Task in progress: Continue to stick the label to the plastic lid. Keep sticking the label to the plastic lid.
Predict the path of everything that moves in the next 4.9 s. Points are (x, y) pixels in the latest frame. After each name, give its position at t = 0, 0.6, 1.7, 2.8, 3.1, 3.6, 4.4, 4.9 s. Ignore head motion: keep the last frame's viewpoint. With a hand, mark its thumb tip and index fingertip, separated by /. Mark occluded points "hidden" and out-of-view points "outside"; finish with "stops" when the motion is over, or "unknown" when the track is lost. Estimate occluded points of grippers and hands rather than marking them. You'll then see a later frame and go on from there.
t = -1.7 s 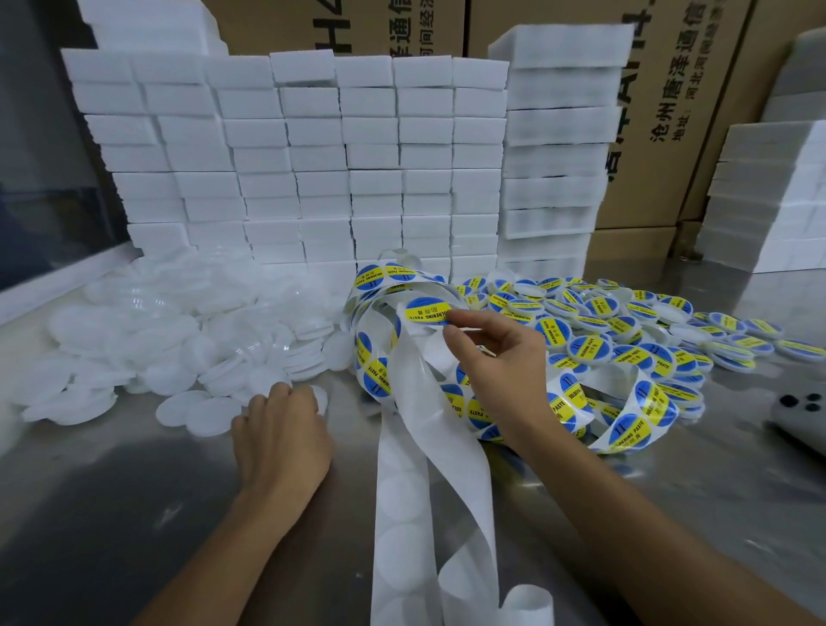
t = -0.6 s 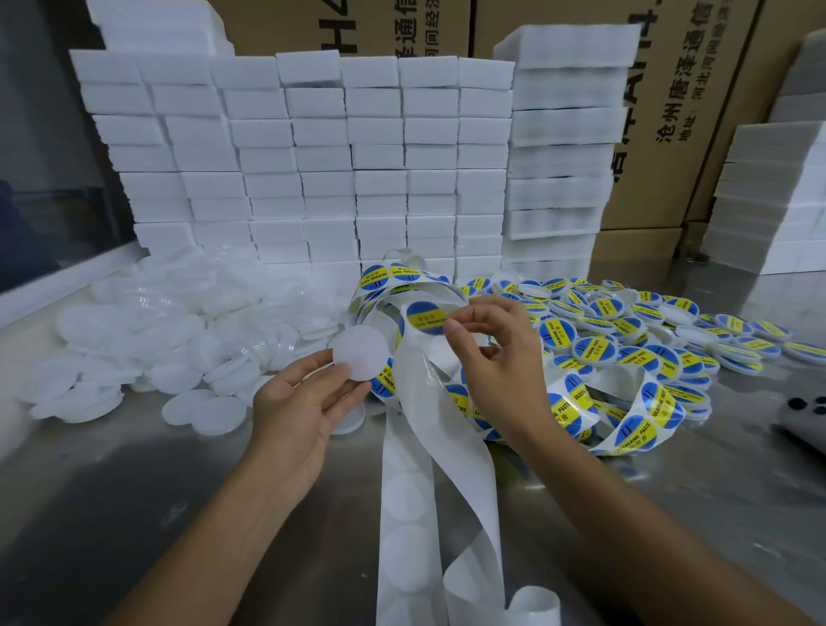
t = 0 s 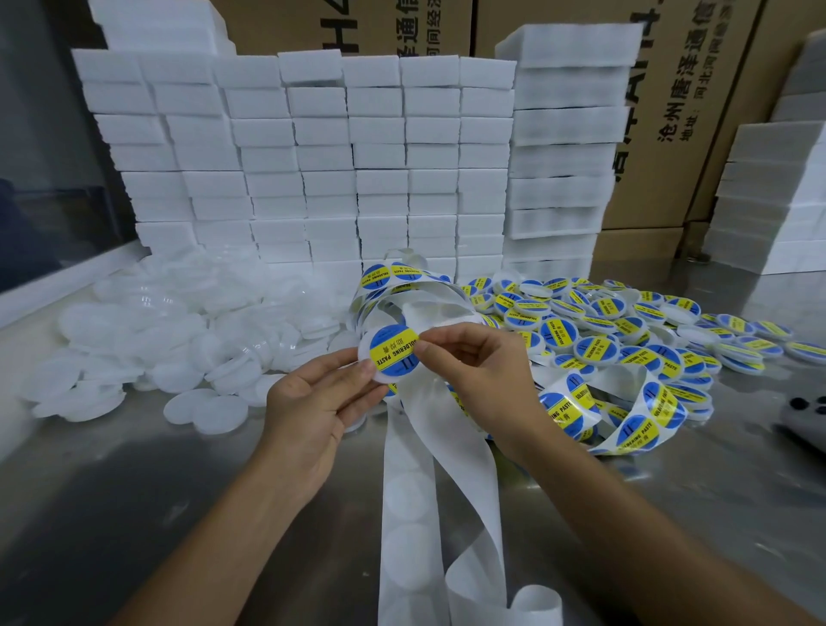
round blue and yellow label: (394, 350) (389, 355) (400, 356) (393, 375) (383, 376) (396, 375) hidden hidden
round white plastic lid: (386, 352) (388, 356) (400, 358) (393, 377) (384, 377) (396, 376) hidden hidden
left hand: (369, 366)/(368, 352) (373, 368)/(370, 355) (376, 366)/(381, 343) (369, 370)/(389, 353) (357, 360)/(374, 356) (378, 379)/(385, 358) (391, 393)/(394, 401) (395, 396)/(397, 400)
right hand: (414, 345)/(417, 338) (413, 348)/(416, 343) (404, 350)/(409, 334) (409, 352)/(416, 368) (385, 392)/(383, 343) (403, 367)/(404, 343) (523, 289)/(533, 289) (484, 278)/(485, 286)

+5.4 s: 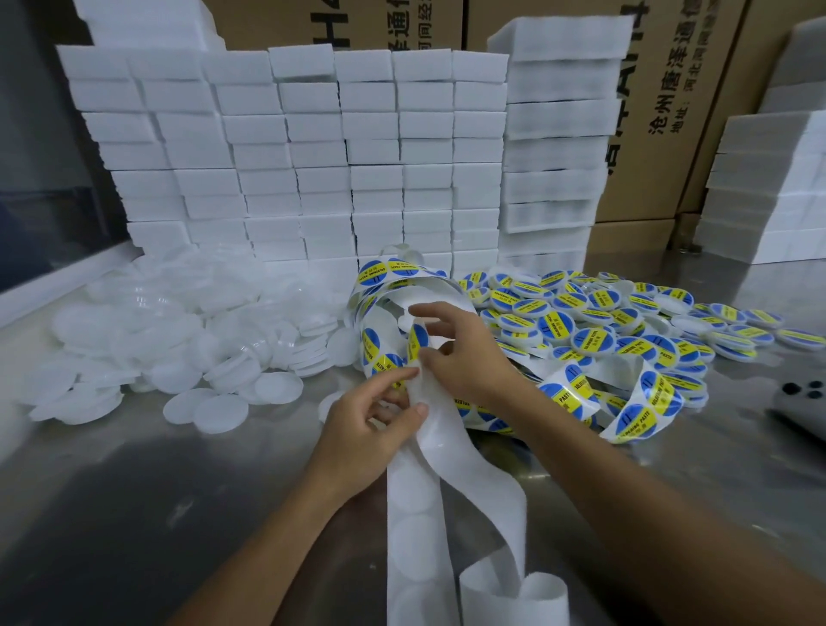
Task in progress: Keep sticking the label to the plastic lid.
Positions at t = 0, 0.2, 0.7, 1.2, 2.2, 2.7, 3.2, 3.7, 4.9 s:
white backing tape with blue and yellow labels: (427, 385) (425, 380) (396, 385) (399, 399) (381, 384) stops
round blue and yellow label: (417, 342) (416, 337) (395, 340) (393, 342) (449, 316) (444, 304) (438, 300) (418, 294) (389, 342)
round white plastic lid: hidden hidden hidden hidden hidden (288, 387) (331, 369) (388, 346) (387, 343)
left hand: (424, 405)/(421, 367) (406, 384)/(402, 361) (380, 368)/(382, 356) (389, 372)/(393, 361) (315, 395)/(323, 384) (290, 406)/(300, 410) (306, 386)/(314, 382) (351, 341)/(356, 342) (369, 355)/(366, 343)
right hand: (427, 347)/(408, 311) (437, 346)/(412, 303) (403, 367)/(405, 338) (402, 357)/(411, 364) (467, 321)/(456, 329) (454, 326)/(463, 307) (450, 316)/(451, 318) (400, 352)/(429, 309) (411, 342)/(408, 346)

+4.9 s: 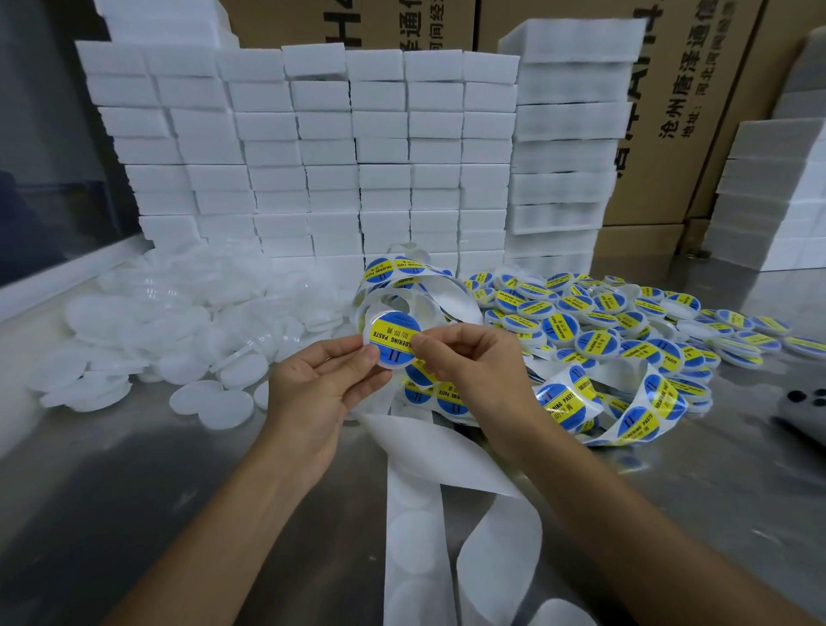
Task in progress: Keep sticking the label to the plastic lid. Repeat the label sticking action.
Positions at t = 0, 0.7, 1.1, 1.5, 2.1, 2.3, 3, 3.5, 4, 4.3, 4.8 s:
white backing tape with blue and yellow labels: (382, 398) (382, 398) (382, 398) (382, 398) (382, 398) (382, 398) (382, 398) (393, 380) (380, 384) (381, 382) (386, 378)
round blue and yellow label: (394, 338) (406, 349) (399, 331) (405, 344) (419, 360) (405, 351) (402, 350) (463, 312) hidden hidden hidden
round white plastic lid: (391, 339) (404, 349) (398, 332) (404, 346) (418, 360) (405, 352) (400, 351) (463, 313) (497, 316) hidden hidden
left hand: (374, 351)/(370, 339) (390, 363)/(381, 347) (386, 358)/(376, 350) (395, 361)/(389, 353) (405, 370)/(397, 366) (389, 351)/(382, 349) (386, 352)/(383, 337) (398, 351)/(398, 362) (379, 395)/(364, 379) (369, 392)/(361, 386) (371, 398)/(349, 395)
right hand: (415, 339)/(413, 343) (414, 345)/(419, 354) (393, 352)/(406, 322) (404, 339)/(411, 346) (419, 323)/(445, 371) (422, 332)/(427, 356) (398, 355)/(405, 314) (454, 326)/(457, 307) (501, 326)/(495, 315) (516, 299)/(532, 276) (513, 299)/(516, 307)

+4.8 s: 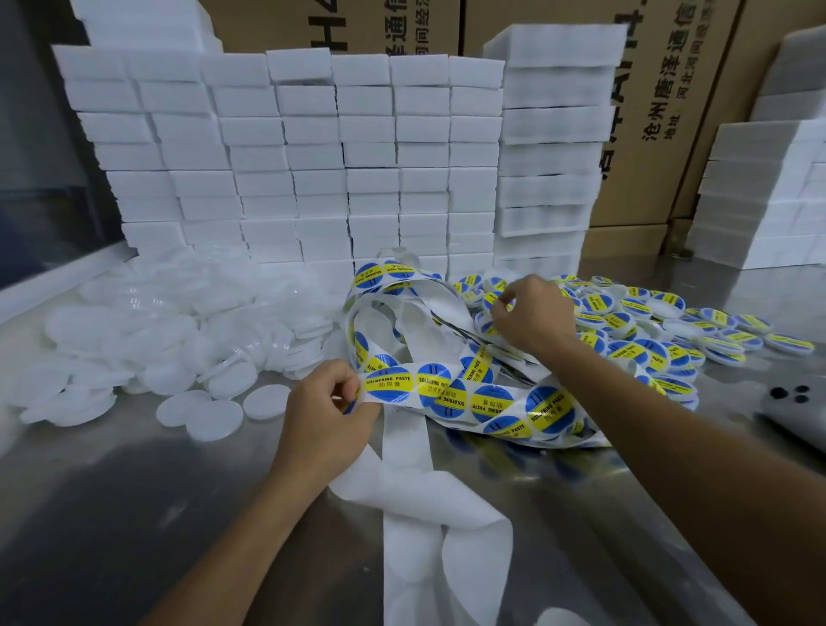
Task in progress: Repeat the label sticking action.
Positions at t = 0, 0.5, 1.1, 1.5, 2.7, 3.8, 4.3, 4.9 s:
white backing tape with blue and yellow labels: (377, 386) (380, 362) (426, 362) (400, 348) (405, 366) (394, 342) stops
round blue and yellow label: (388, 383) (370, 373) (422, 336) (397, 361) (443, 332) (423, 343) (420, 347) (414, 322)
round white plastic lid: (267, 401) (267, 401) (267, 401) (267, 401) (267, 401) (312, 376) (346, 368) (381, 361)
round blue and yellow label: hidden hidden (415, 295) (395, 322) (394, 319) (407, 310) (407, 310) hidden
left hand: (363, 405)/(340, 404) (378, 386)/(390, 341) (408, 388)/(410, 372) (387, 381)/(406, 363) (383, 399)/(386, 385) (331, 367)/(307, 372) (340, 363)/(359, 350) (368, 374)/(395, 348)
right hand: (502, 302)/(506, 310) (399, 350)/(396, 345) (423, 388)/(418, 299) (408, 377)/(402, 350) (454, 337)/(450, 338) (429, 345)/(423, 341) (434, 338)/(421, 341) (399, 364)/(422, 325)

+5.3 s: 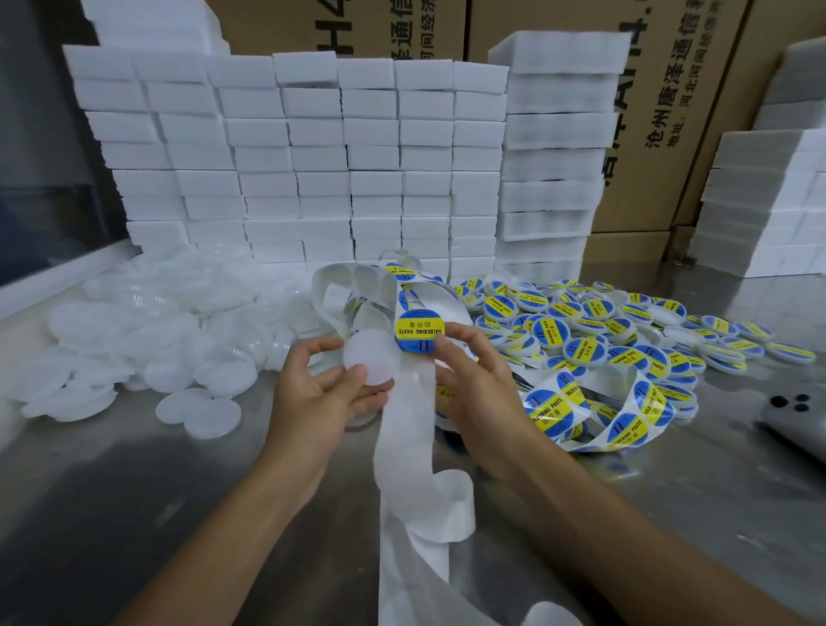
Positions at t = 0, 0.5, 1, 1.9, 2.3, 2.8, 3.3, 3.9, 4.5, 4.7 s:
white backing tape with blue and yellow labels: (413, 367) (413, 367) (413, 367) (413, 367) (413, 367) (413, 367) (413, 367) (413, 367) (379, 366) (370, 368)
round blue and yellow label: (419, 330) (397, 356) (393, 357) (398, 362) (398, 354) (412, 362) (401, 376) (404, 381) (379, 430) (444, 339)
round white plastic lid: (370, 356) (390, 358) (391, 360) (396, 363) (397, 355) (411, 363) (401, 377) (404, 382) (379, 431) (444, 340)
left hand: (359, 365)/(349, 342) (374, 368)/(366, 349) (379, 368)/(370, 348) (386, 373)/(375, 362) (374, 366)/(381, 349) (384, 374)/(393, 344) (374, 378)/(384, 356) (382, 377)/(385, 364) (367, 369)/(367, 363) (352, 367)/(356, 366)
right hand: (427, 341)/(428, 334) (420, 345)/(415, 343) (416, 351)/(410, 348) (416, 356)/(416, 359) (392, 371)/(412, 335) (393, 363)/(429, 351) (406, 368)/(405, 342) (399, 379)/(408, 356) (373, 420)/(380, 398) (444, 326)/(455, 336)

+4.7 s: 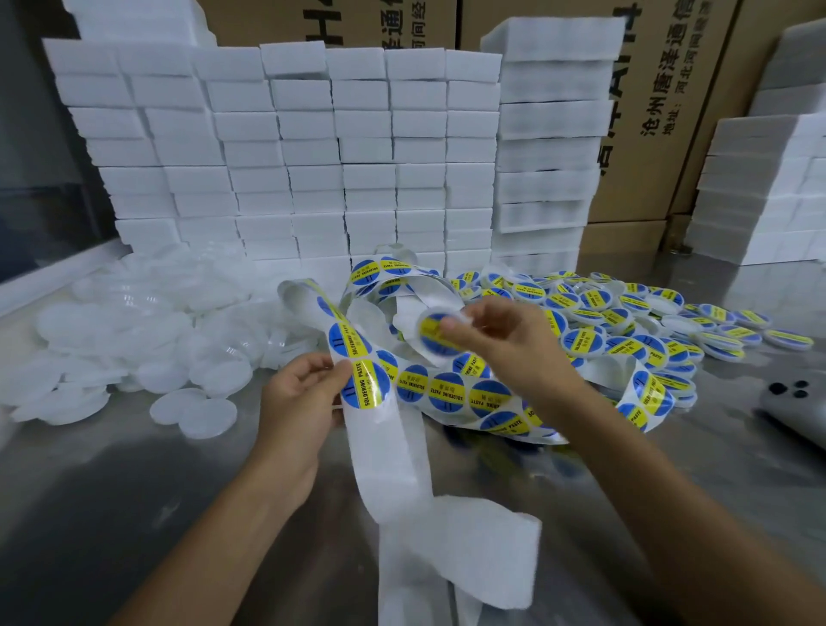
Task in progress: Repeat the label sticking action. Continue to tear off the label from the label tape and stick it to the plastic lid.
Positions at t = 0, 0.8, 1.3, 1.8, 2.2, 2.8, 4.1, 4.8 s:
white backing tape with blue and yellow labels: (365, 364) (373, 372) (374, 371) (378, 380) (385, 378) (378, 382) stops
round blue and yellow label: (365, 385) (368, 351) (382, 340) (397, 351) (405, 352) (441, 317) (401, 303) (428, 298)
round white plastic lid: (206, 417) (206, 417) (206, 417) (206, 417) (206, 417) hidden (381, 360) (381, 346)
left hand: (348, 363)/(352, 363) (366, 382)/(357, 359) (367, 362)/(375, 357) (384, 385)/(391, 362) (385, 381)/(386, 367) (267, 396)/(258, 384) (388, 375)/(372, 340) (359, 363)/(359, 345)
right hand: (440, 320)/(451, 330) (522, 278)/(524, 263) (391, 367)/(388, 357) (404, 368)/(403, 365) (413, 363)/(413, 367) (465, 319)/(460, 314) (395, 362)/(421, 323) (446, 317)/(444, 318)

